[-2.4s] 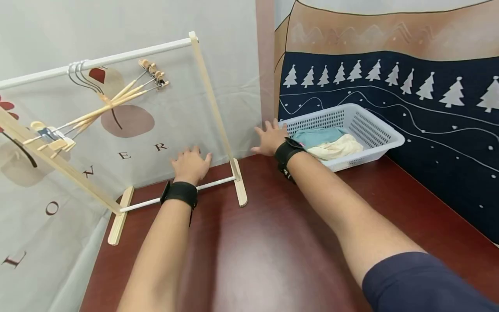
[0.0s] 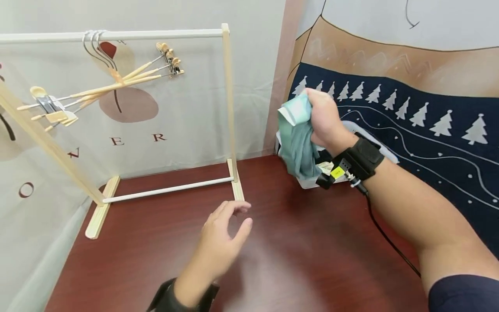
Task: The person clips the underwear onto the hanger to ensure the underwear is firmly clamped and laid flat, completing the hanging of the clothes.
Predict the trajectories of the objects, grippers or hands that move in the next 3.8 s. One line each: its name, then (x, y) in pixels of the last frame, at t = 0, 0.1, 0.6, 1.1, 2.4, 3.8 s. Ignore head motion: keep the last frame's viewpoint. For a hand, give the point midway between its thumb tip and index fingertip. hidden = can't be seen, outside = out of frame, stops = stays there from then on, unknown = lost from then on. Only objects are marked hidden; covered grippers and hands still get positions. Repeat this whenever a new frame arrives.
teal boxer briefs: (297, 139) (289, 149) (254, 203) (249, 217) (232, 171) (244, 237)
left hand: (253, 213) (255, 202) (247, 197) (240, 208) (172, 153) (211, 213)
right hand: (305, 100) (294, 110) (258, 148) (261, 182) (281, 138) (266, 196)

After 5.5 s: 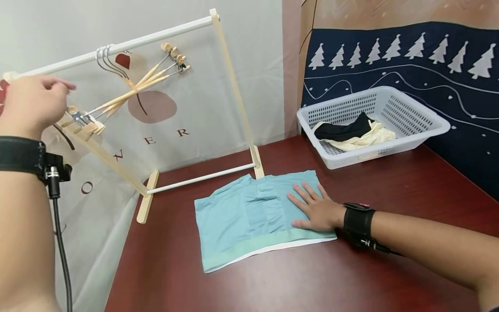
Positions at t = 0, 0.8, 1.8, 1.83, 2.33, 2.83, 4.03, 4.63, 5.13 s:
wooden clip hanger: (129, 92) (146, 89) (163, 83) (163, 84) (166, 84) (168, 85) (104, 102) (199, 198) (264, 207)
pair of wooden clip hangers: (138, 89) (155, 86) (180, 80) stops

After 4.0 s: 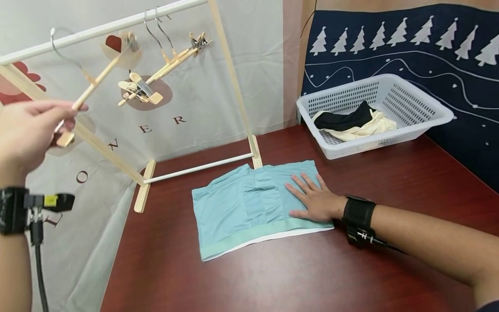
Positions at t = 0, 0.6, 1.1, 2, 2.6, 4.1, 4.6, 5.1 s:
teal boxer briefs: (258, 206) (258, 206) (258, 206) (258, 206) (258, 206) (258, 186) stops
wooden clip hanger: (95, 84) (194, 185) (260, 195) (273, 220) (281, 234) (275, 246) (275, 250) (275, 253)
left hand: (81, 109) (178, 203) (239, 212) (240, 235) (252, 257) (332, 215) (331, 220) (327, 213)
right hand: (289, 200) (290, 198) (300, 179) (325, 205) (329, 221) (327, 239) (327, 243) (328, 245)

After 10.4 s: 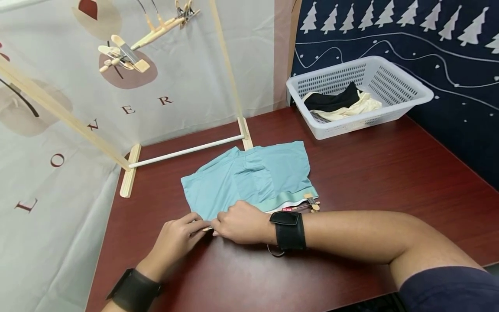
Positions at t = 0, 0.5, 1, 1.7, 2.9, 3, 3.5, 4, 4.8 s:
teal boxer briefs: (249, 181) (249, 181) (249, 186) (252, 183) (74, 138) (69, 128) (81, 119) (82, 131) (74, 129)
wooden clip hanger: (267, 218) (267, 219) (266, 222) (267, 217) (41, 79) (25, 65) (32, 56) (44, 68) (10, 49)
left hand: (210, 230) (213, 229) (234, 231) (234, 229) (11, 117) outside outside (3, 85) (248, 171)
right hand: (218, 230) (221, 235) (228, 135) (220, 59) (221, 59) (221, 60) (221, 57) (222, 61) (293, 77)

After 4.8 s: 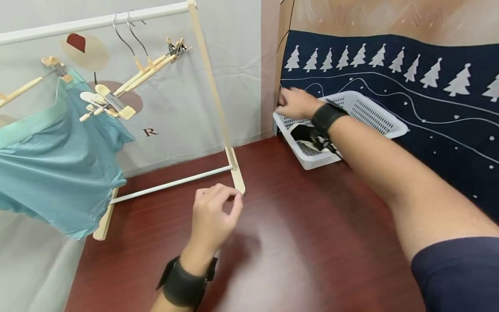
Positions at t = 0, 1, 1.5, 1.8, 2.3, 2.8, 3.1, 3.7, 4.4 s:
black underwear: (304, 134) (303, 116) (313, 121) (314, 135) (305, 135) (306, 127) (307, 116) (304, 121) hidden
cream underwear: (310, 149) (310, 149) (310, 149) (310, 149) (310, 149) (310, 149) (306, 137) (308, 140) hidden
left hand: (237, 197) (241, 208) stops
right hand: (279, 107) (320, 114) (327, 111) (323, 118) (315, 137) (321, 123) (325, 113) (315, 120) unknown

